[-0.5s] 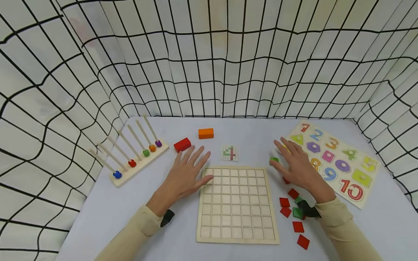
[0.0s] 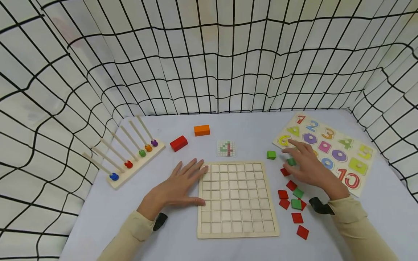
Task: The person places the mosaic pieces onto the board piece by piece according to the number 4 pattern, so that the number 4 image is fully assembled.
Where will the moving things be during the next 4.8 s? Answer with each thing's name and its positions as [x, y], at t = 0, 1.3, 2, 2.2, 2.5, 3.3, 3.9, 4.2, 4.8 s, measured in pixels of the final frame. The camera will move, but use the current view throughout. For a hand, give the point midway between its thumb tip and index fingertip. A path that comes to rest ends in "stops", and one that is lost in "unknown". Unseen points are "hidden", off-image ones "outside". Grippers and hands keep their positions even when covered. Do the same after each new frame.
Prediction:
green square mosaic tile: [291, 162] [272, 162] [251, 166] [247, 166] [242, 168] stops
right hand: [274, 159] [264, 165] [243, 168] [239, 169] [234, 169] [234, 170] [250, 170] [260, 174] [286, 191]

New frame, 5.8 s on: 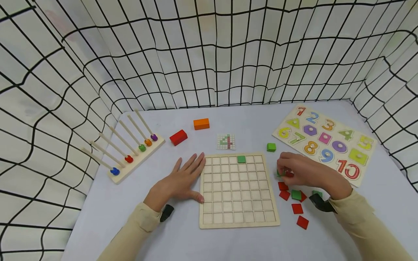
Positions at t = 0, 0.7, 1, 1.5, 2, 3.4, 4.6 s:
green square mosaic tile: [280, 173] [250, 171] [243, 170] [233, 168] stops
lime green square mosaic tile: [271, 146] [271, 146] [271, 146] [271, 146] [271, 146] [271, 147] [234, 172]
right hand: [274, 178] [246, 173] [234, 170] [228, 169] [227, 169] [261, 150] [227, 175]

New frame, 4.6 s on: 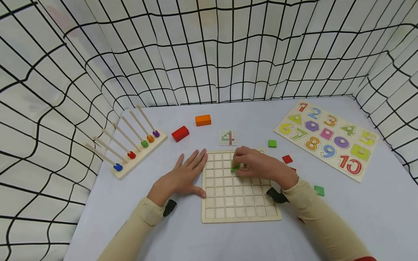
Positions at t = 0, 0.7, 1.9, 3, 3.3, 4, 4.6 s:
lime green square mosaic tile: [235, 168] [226, 173] stops
lime green square mosaic tile: [272, 143] [272, 143] hidden [269, 144] [251, 156] [222, 179] [217, 182]
right hand: [228, 171] [220, 176] [250, 153] [257, 147] [242, 160] [217, 183] [211, 186]

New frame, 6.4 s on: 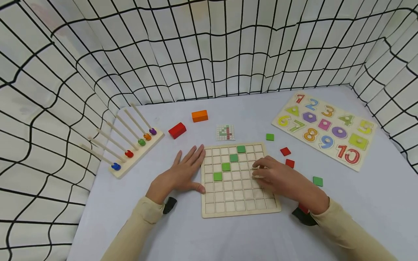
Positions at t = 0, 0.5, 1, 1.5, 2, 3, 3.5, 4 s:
green square mosaic tile: [296, 181] [296, 181] [296, 179] [279, 178] [265, 181] [222, 186] [217, 185] [219, 185]
right hand: [247, 179] [277, 182] [285, 185] [269, 183] [258, 185] [216, 189] [211, 190] [222, 180]

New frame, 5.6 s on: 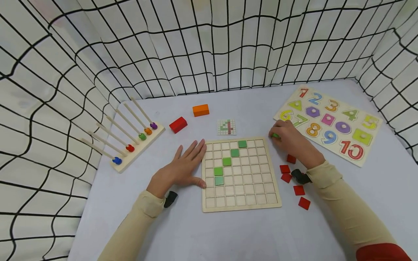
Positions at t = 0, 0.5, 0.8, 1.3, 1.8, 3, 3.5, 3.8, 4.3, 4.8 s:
lime green square mosaic tile: [276, 136] [272, 138] [265, 143] [251, 157] hidden [228, 180] stops
right hand: [262, 138] [260, 141] [254, 148] [240, 161] [222, 178] [223, 184] [237, 176] [247, 174] [263, 170] [303, 180]

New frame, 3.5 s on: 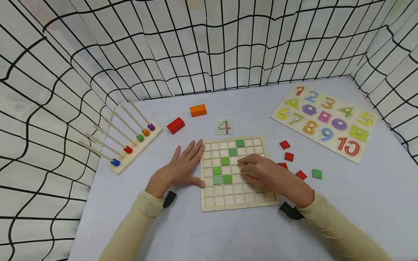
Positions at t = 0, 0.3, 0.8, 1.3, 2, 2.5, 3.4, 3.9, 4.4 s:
green square mosaic tile: [317, 174] [317, 174] [317, 174] [317, 174] [304, 166] [276, 171] [246, 177] [236, 179] [237, 178]
right hand: [235, 175] [245, 173] [261, 169] [301, 177] [292, 172] [268, 175] [240, 180] [230, 183] [239, 177]

